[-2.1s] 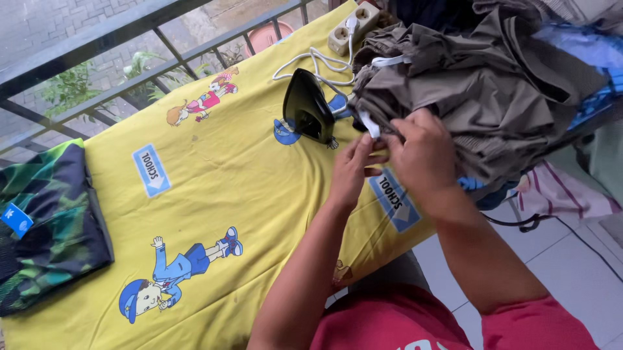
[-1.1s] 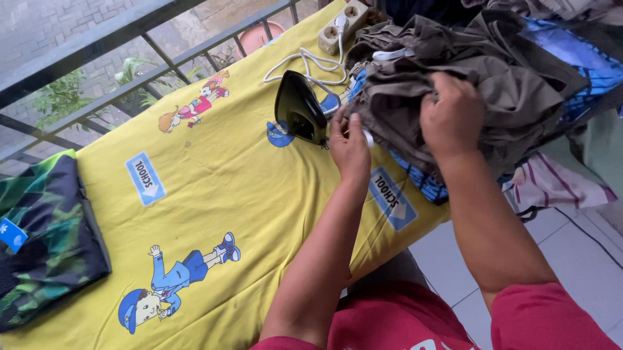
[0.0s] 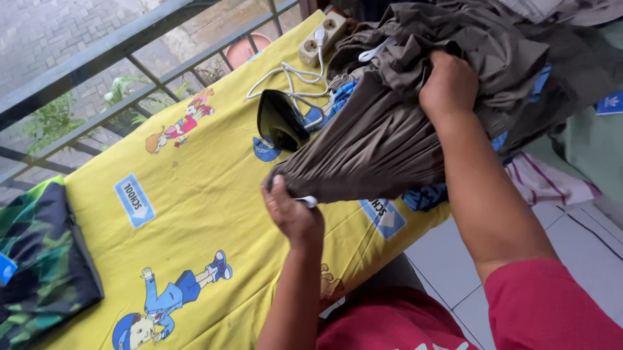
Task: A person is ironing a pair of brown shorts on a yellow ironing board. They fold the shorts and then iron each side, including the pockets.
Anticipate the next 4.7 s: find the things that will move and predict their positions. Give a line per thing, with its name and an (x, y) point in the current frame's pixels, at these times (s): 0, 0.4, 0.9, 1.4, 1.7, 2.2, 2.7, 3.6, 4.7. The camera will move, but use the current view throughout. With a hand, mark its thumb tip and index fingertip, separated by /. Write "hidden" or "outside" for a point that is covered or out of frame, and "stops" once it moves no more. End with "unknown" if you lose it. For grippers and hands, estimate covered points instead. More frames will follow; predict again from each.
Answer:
brown shorts: (370, 151) (319, 179) (264, 225) (211, 238) (208, 245) (215, 247) (212, 257) (210, 237) (205, 230)
bunch of dark brown clothes: (462, 58) (442, 59) (326, 81) stops
left hand: (277, 180)/(280, 175) (186, 219)/(192, 214) (199, 234)/(185, 224) (109, 267)/(104, 266) (136, 292)/(117, 277) (157, 322)/(113, 311) (143, 329)/(103, 322) (123, 255)/(113, 261) (237, 275)/(190, 240)
right hand: (437, 78)/(433, 81) (433, 85)/(441, 80) (304, 195)/(307, 165) (238, 171)/(247, 139) (275, 219)/(291, 203) (281, 245)/(283, 223) (291, 239)/(307, 242) (245, 176)/(247, 160) (248, 242)/(244, 203)

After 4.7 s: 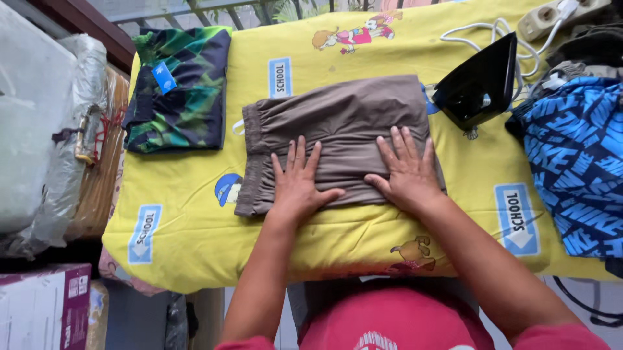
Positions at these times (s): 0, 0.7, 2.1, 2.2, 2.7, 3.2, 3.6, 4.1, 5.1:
brown shorts: (341, 144) (333, 143) (328, 158) stops
black iron with white cord: (479, 86) (479, 86) (473, 83) (464, 79) (391, 135) (413, 154) (402, 171) (399, 176) (385, 168)
left hand: (342, 199)/(319, 145) (335, 148)/(302, 102) (361, 188)/(328, 142) (361, 189)/(326, 141) (360, 194)/(326, 143) stops
right hand: (365, 177)/(379, 140) (358, 127)/(383, 94) (477, 92)/(494, 86) (469, 75)/(487, 79) (367, 107)/(394, 100) (392, 122)/(418, 119) (376, 155)/(400, 146) (377, 161)/(395, 150) (367, 149)/(384, 144)

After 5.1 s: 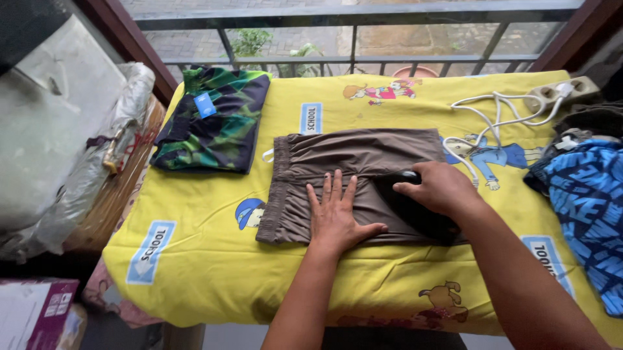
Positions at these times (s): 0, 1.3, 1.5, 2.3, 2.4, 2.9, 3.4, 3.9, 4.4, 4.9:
black iron with white cord: (417, 204) (350, 215) (336, 212) (308, 217) (303, 214) (294, 228) (371, 221) (439, 207) (438, 162) (421, 164)
left hand: (386, 232)/(354, 179) (328, 233)/(289, 181) (301, 218)/(269, 184) (242, 219)/(220, 201) (241, 222)/(219, 203) (219, 230)/(209, 209) (313, 208)/(291, 185) (392, 203)/(370, 164) (408, 212)/(375, 170) (407, 214)/(361, 166)
right hand: (398, 185)/(413, 183) (326, 210)/(342, 201) (313, 196)/(331, 190) (283, 208)/(299, 196) (275, 203)/(293, 192) (265, 215)/(286, 207) (343, 215)/(361, 204) (423, 179)/(443, 176) (423, 134)/(447, 134) (406, 159)/(413, 147)

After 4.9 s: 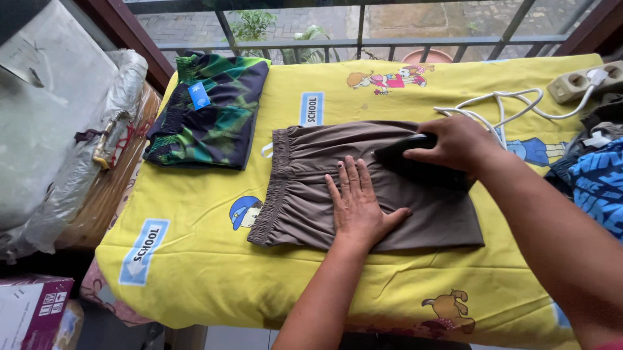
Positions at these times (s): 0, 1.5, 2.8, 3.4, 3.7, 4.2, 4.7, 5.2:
black iron with white cord: (425, 161) (305, 139) (442, 169) (451, 220) (444, 239) (434, 223) (471, 209) (508, 208)
left hand: (409, 216)/(361, 163) (362, 199)/(323, 161) (387, 193)/(351, 163) (388, 193)/(351, 164) (382, 186)/(350, 162) (373, 177)/(350, 164) (437, 255)/(432, 239) (405, 184)/(402, 197)
right hand: (409, 156)/(417, 142) (282, 136)/(298, 122) (423, 133)/(449, 136) (431, 187)/(456, 186) (427, 233)/(440, 218) (411, 199)/(434, 193) (456, 175)/(485, 175) (504, 176)/(527, 192)

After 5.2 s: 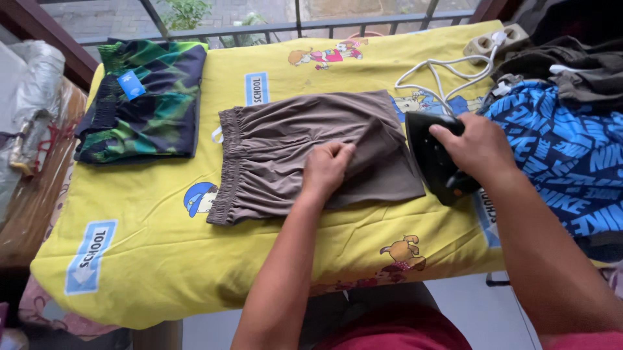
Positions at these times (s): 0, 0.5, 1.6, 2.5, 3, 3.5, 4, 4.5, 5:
black iron with white cord: (440, 156) (387, 155) (379, 155) (316, 186) (290, 197) (262, 211) (369, 183) (382, 159) (391, 138)
left hand: (352, 147)/(351, 160) (380, 218)/(371, 180) (322, 207)/(273, 167) (249, 222)/(248, 210) (229, 222)/(236, 198) (201, 208)/(194, 173) (342, 191)/(318, 155) (343, 199)/(320, 162) (342, 195)/(321, 164)
right hand: (433, 127)/(454, 139) (365, 132)/(382, 125) (359, 143)/(374, 132) (301, 193)/(317, 176) (276, 200)/(283, 184) (243, 221)/(250, 201) (347, 170)/(368, 161) (357, 142)/(383, 137) (370, 110)/(396, 113)

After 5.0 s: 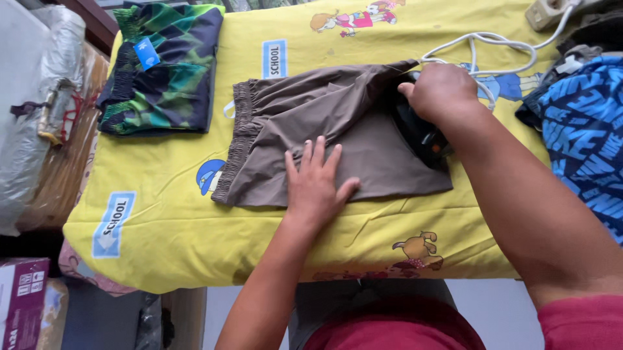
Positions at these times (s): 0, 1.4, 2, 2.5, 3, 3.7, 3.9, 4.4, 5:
brown shorts: (331, 134) (343, 147) stops
black iron with white cord: (421, 119) (388, 123) (361, 118) (333, 108) (318, 102) (304, 97) (292, 93) (374, 97) (427, 112)
left hand: (358, 181)/(339, 146) (282, 89)/(295, 72) (270, 74)/(271, 77) (262, 110)/(263, 87) (237, 93)/(244, 64) (251, 112)/(242, 72) (261, 120)/(236, 78) (266, 123)/(251, 84) (252, 122)/(243, 84)
right hand: (399, 85)/(430, 89) (365, 106)/(381, 100) (338, 108)/(350, 97) (305, 93)/(326, 84) (291, 86)/(310, 78) (280, 87)/(297, 75) (263, 78)/(283, 69) (347, 82)/(367, 75) (407, 74)/(437, 77)

